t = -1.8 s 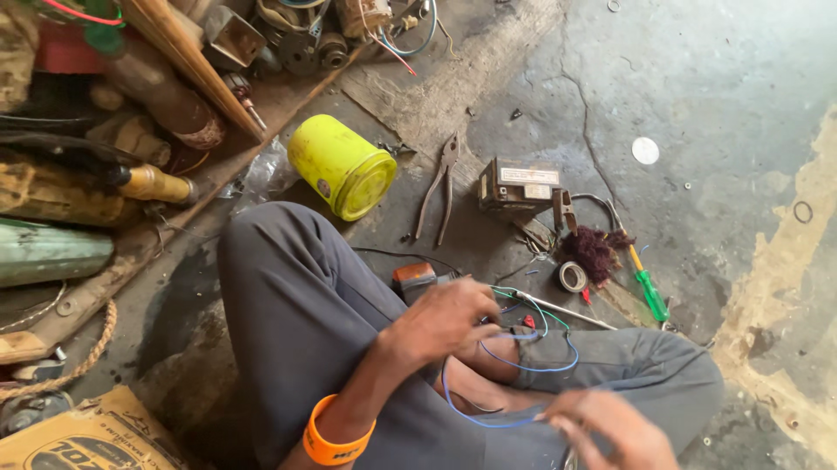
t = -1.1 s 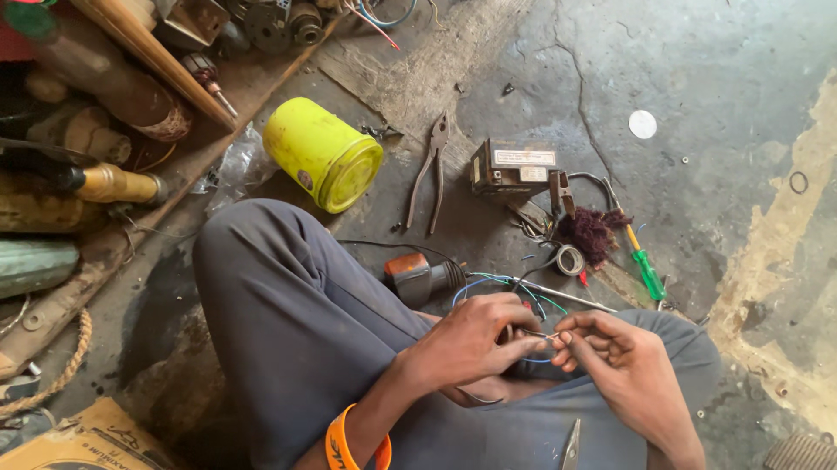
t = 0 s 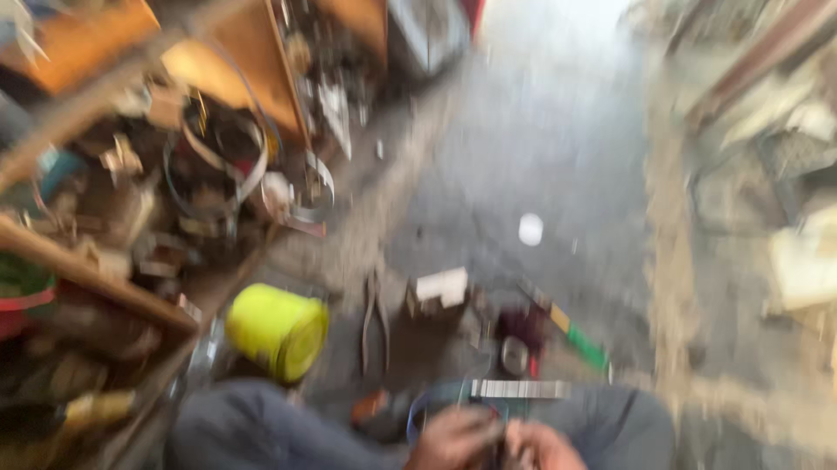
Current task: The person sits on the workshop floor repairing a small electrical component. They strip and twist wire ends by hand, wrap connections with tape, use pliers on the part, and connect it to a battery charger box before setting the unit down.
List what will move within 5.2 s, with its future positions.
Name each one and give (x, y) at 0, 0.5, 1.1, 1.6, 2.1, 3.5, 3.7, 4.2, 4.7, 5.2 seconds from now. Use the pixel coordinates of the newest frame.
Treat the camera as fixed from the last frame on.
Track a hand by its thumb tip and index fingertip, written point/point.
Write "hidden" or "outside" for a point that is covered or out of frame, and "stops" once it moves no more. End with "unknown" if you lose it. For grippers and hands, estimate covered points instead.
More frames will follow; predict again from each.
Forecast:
blue and green wire bundle: (451, 402) (485, 424) (475, 413) (485, 395) (492, 380) (441, 367) (439, 366) stops
orange indicator lamp with black lead: (383, 415) (379, 425) (411, 426) (435, 426) (436, 421) (424, 412) (424, 412) (422, 414) stops
left hand: (489, 451)/(496, 431) (479, 433)/(477, 421) (417, 379)/(417, 375) (418, 378)/(418, 376) (417, 373)/(417, 371) (403, 370)/(404, 371) (405, 371)/(407, 372) (402, 374)/(405, 371) (401, 377)/(404, 376) (399, 379)/(401, 377)
right hand: (510, 403)/(495, 400) (570, 430)/(563, 419) (528, 404)/(521, 393) (521, 406)/(512, 392) (530, 384)/(546, 381) (434, 318)/(426, 307) (437, 314)/(428, 301) (432, 314)/(424, 302) stops

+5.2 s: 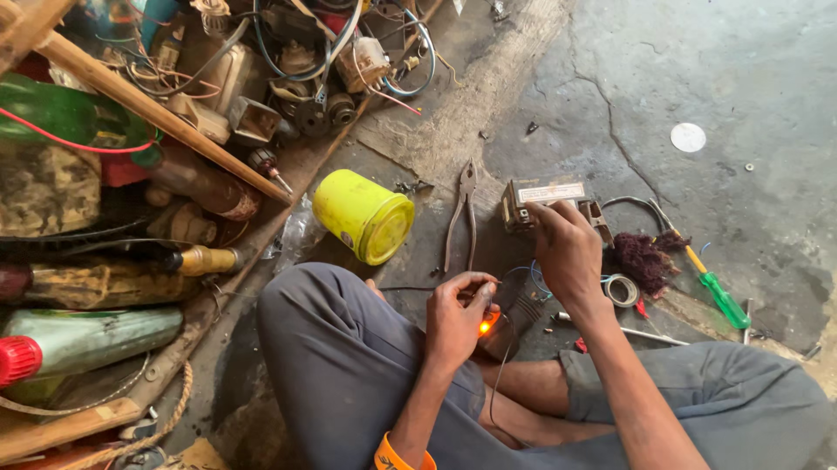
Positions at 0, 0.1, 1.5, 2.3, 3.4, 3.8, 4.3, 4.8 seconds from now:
blue and green wire bundle: (534, 278) (536, 282) (536, 286) (589, 279) (576, 284) (577, 287) stops
orange indicator lamp with black lead: (502, 325) (501, 327) (498, 323) (500, 330) (496, 350) stops
left hand: (492, 285)/(494, 284) (493, 285)/(495, 284) (491, 288)/(494, 285) (505, 295)/(509, 295) (545, 319)/(550, 320) (545, 319)/(549, 322) (544, 326)/(548, 329) (541, 331)/(546, 331)
right hand: (535, 224)/(527, 207) (531, 227)/(522, 212) (527, 227)/(518, 213) (711, 246)/(708, 231) (564, 316)/(556, 313) (565, 315)/(559, 312) (571, 317)/(559, 311) (565, 331)/(563, 324)

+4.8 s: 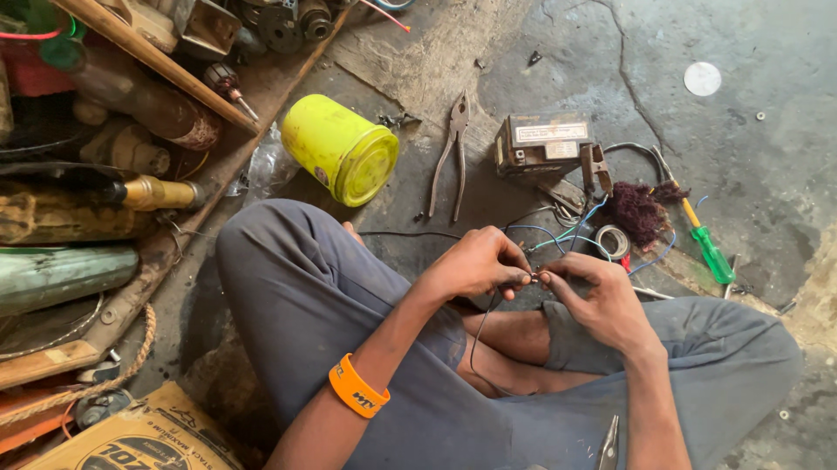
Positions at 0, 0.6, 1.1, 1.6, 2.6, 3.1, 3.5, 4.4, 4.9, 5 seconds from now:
left hand: (523, 278)/(527, 278) (534, 271)/(537, 266) (528, 266)/(531, 255) (531, 276)/(534, 265) (525, 257)/(522, 249) (527, 254)/(522, 257) (531, 252)/(531, 246) (533, 259)/(532, 251) (540, 264)/(542, 259) (539, 260)/(535, 252)
right hand: (547, 278)/(545, 271) (556, 259)/(548, 278) (546, 275)/(541, 255) (544, 290)/(544, 280) (536, 272)/(539, 247) (544, 261)/(536, 262) (556, 258)/(544, 249) (542, 271)/(546, 255) (563, 251)/(550, 266) (576, 253)/(565, 249)

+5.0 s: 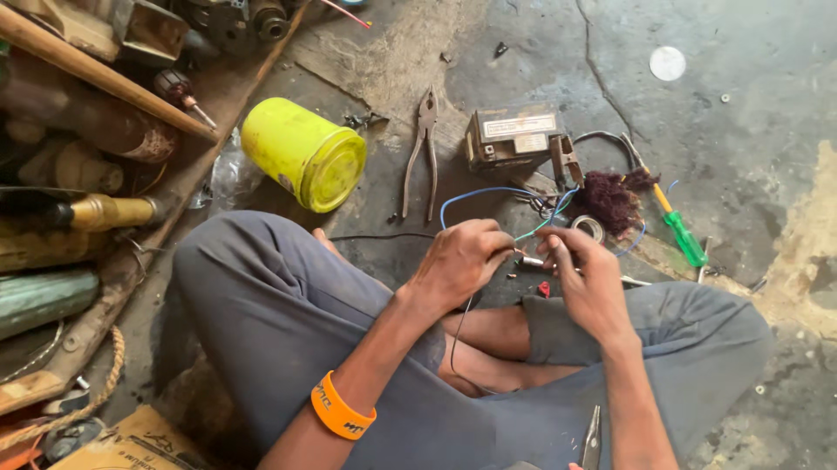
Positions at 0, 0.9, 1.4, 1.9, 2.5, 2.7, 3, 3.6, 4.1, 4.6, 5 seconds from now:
orange indicator lamp with black lead: hidden (495, 297) (466, 301) (455, 292) (441, 280) (436, 276) (433, 282) hidden hidden hidden (445, 271)
red-handled needle-nose pliers: (592, 441) (592, 441) (592, 441) (592, 441) (592, 441) (592, 441) (592, 441) (673, 428) (519, 304) (492, 312) (535, 298)
left hand: (514, 256)/(510, 247) (509, 256)/(514, 249) (511, 257)/(510, 247) (515, 246)/(515, 236) (518, 268)/(522, 263) (533, 262)/(534, 253) (538, 247)/(548, 243) (547, 236)/(554, 247) (552, 250)/(553, 275) (558, 262)/(570, 282) (565, 256)/(570, 273)
right hand: (551, 245)/(541, 241) (541, 244)/(525, 261) (531, 260)/(530, 256) (550, 253)/(537, 252) (549, 254)/(546, 270) (637, 343)/(618, 340) (609, 375)/(609, 365) (593, 376)/(598, 343) (633, 306)/(618, 242) (624, 296)/(601, 229) (627, 316)/(619, 255)

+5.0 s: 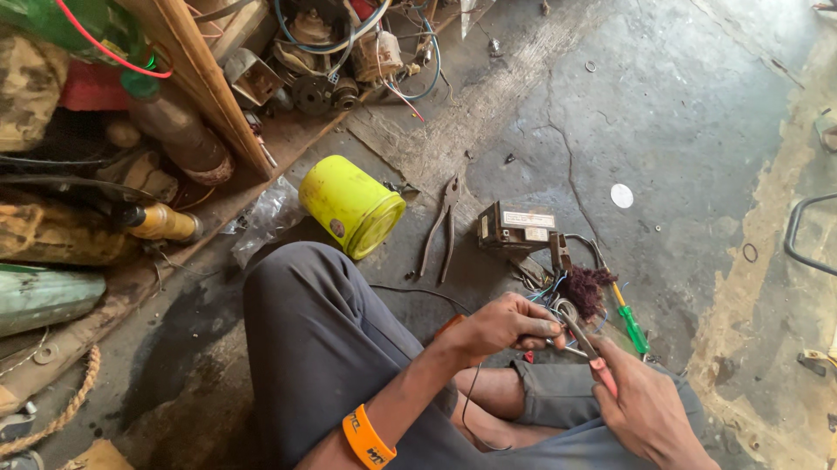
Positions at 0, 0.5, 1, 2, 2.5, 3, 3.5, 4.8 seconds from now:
blue and green wire bundle: (549, 295) (549, 297) (539, 297) (530, 289) (538, 300) (545, 294) (548, 294) (536, 291)
orange indicator lamp with black lead: (452, 329) (463, 343) (456, 328) (457, 333) (458, 335) (464, 344) (468, 346) (450, 325)
red-handled needle-nose pliers: (586, 346) (582, 349) (538, 318) (544, 308) (586, 331) (611, 332) (595, 329) (556, 322)
left hand: (558, 328)/(560, 343) (553, 332)/(560, 345) (498, 290)/(501, 302) (481, 280)/(480, 277) (499, 279)/(490, 297) (502, 293)/(493, 308) (510, 295)/(499, 311) (503, 284)/(506, 300)
right hand: (596, 387)/(591, 335) (593, 394)/(581, 335) (489, 312)/(489, 286) (493, 289)/(487, 278) (520, 322)/(508, 313) (523, 333)/(523, 296) (521, 334)/(521, 299) (473, 319)/(491, 283)

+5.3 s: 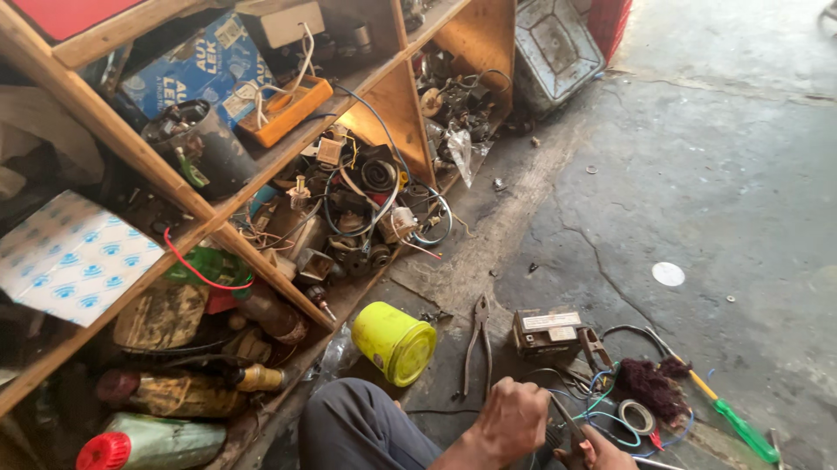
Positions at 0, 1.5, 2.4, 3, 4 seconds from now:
red-handled needle-nose pliers: (575, 436) (594, 438) (591, 441) stops
left hand: (545, 409)/(537, 410) (567, 414)/(570, 435) (566, 416)/(573, 434) (558, 426)/(554, 426) (567, 421)/(566, 441)
right hand: (554, 437)/(568, 415) (587, 453)/(580, 427) (573, 461)/(591, 454) (582, 463)/(596, 458) (584, 460)/(582, 438)

